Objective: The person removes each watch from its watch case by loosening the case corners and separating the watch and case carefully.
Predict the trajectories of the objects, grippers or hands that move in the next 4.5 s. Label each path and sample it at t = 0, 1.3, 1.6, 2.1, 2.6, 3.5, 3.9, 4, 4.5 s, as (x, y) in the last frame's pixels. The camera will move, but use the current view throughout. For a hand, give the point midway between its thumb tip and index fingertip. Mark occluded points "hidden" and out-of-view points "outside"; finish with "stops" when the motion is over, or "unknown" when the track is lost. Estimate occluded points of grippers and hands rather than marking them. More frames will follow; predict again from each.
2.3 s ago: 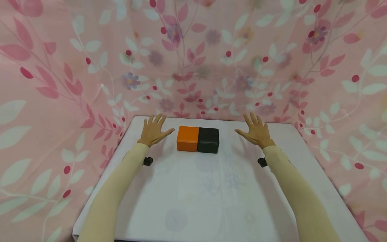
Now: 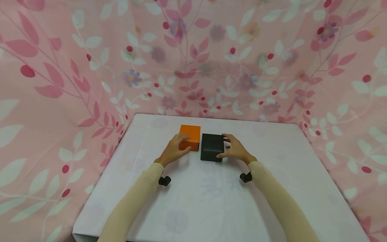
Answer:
black watch case: (212, 147) (214, 155) (215, 155) (215, 156) (215, 156) (215, 150) stops
left hand: (189, 144) (203, 158) (205, 156) (205, 157) (204, 157) (204, 157) (205, 158) (204, 158) (206, 153)
right hand: (218, 145) (221, 153) (220, 154) (221, 155) (221, 150) (224, 137) stops

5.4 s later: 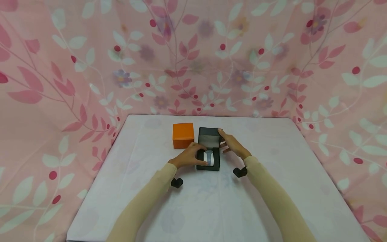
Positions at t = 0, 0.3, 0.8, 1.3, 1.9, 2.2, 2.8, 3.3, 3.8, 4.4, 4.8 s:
blue-gray watch: (209, 158) (209, 158) (211, 158) (212, 158) (212, 158) (213, 157) (212, 155) (210, 153) (215, 150) stops
right hand: (217, 133) (217, 133) (216, 133) (216, 132) (217, 133) (216, 134) (216, 133) (218, 131) (212, 146) (210, 153) (210, 154)

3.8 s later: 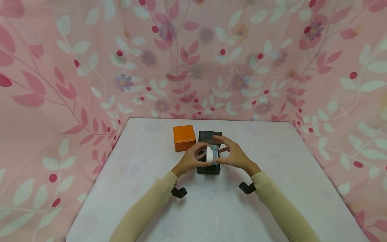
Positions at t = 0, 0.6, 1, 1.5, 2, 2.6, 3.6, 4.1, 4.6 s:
blue-gray watch: (215, 153) (216, 154) (216, 155) (217, 156) (220, 156) (232, 156) (231, 163) (227, 164) (227, 164)
right hand: (213, 149) (210, 156) (210, 157) (213, 157) (216, 157) (228, 155) (228, 163) (220, 155) (215, 157)

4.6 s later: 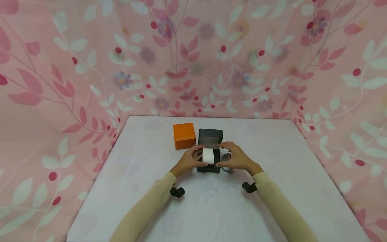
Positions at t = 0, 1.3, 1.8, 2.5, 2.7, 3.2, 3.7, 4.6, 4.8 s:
blue-gray watch: (227, 162) (231, 155) (238, 158) (237, 162) (237, 161) (240, 161) stops
right hand: (215, 156) (225, 156) (235, 152) (234, 152) (233, 153) (236, 157) stops

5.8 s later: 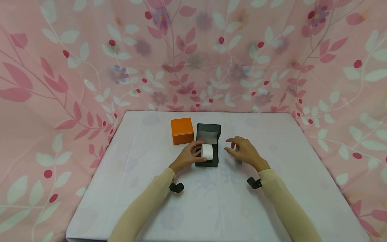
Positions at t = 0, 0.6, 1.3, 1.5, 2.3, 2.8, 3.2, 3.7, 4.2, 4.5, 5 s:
orange watch case: (182, 130) (182, 130) (182, 130) (182, 130) (182, 130) (182, 130) (182, 130) (183, 131) (183, 131) (182, 134) (181, 146)
left hand: (204, 151) (204, 152) (204, 153) (205, 154) (204, 154) (204, 154) (199, 148) (182, 130) (179, 129) (178, 132) (177, 144)
right hand: (225, 146) (208, 153) (206, 153) (206, 152) (207, 155) (207, 156) (211, 151) (205, 161) (206, 153) (206, 154) (203, 153)

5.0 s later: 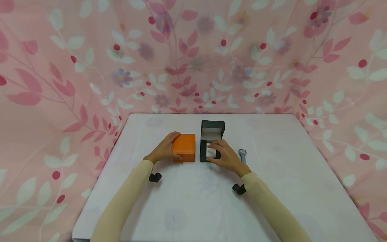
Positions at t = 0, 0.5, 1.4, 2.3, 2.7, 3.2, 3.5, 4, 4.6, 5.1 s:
orange watch case: (184, 147) (184, 162) (184, 160) (184, 152) stops
cream and gold watch on white cushion: hidden hidden (183, 165) (183, 165) (184, 162) (184, 162) (184, 160) (185, 155) (190, 159) (193, 159)
left hand: (180, 146) (180, 161) (176, 161) (180, 160) (182, 162) (183, 161) (182, 158) (183, 155) (188, 158) (189, 159)
right hand: (206, 154) (189, 163) (189, 151) (200, 141) (203, 142) (201, 144) (196, 148) (189, 155) (188, 160) (188, 159)

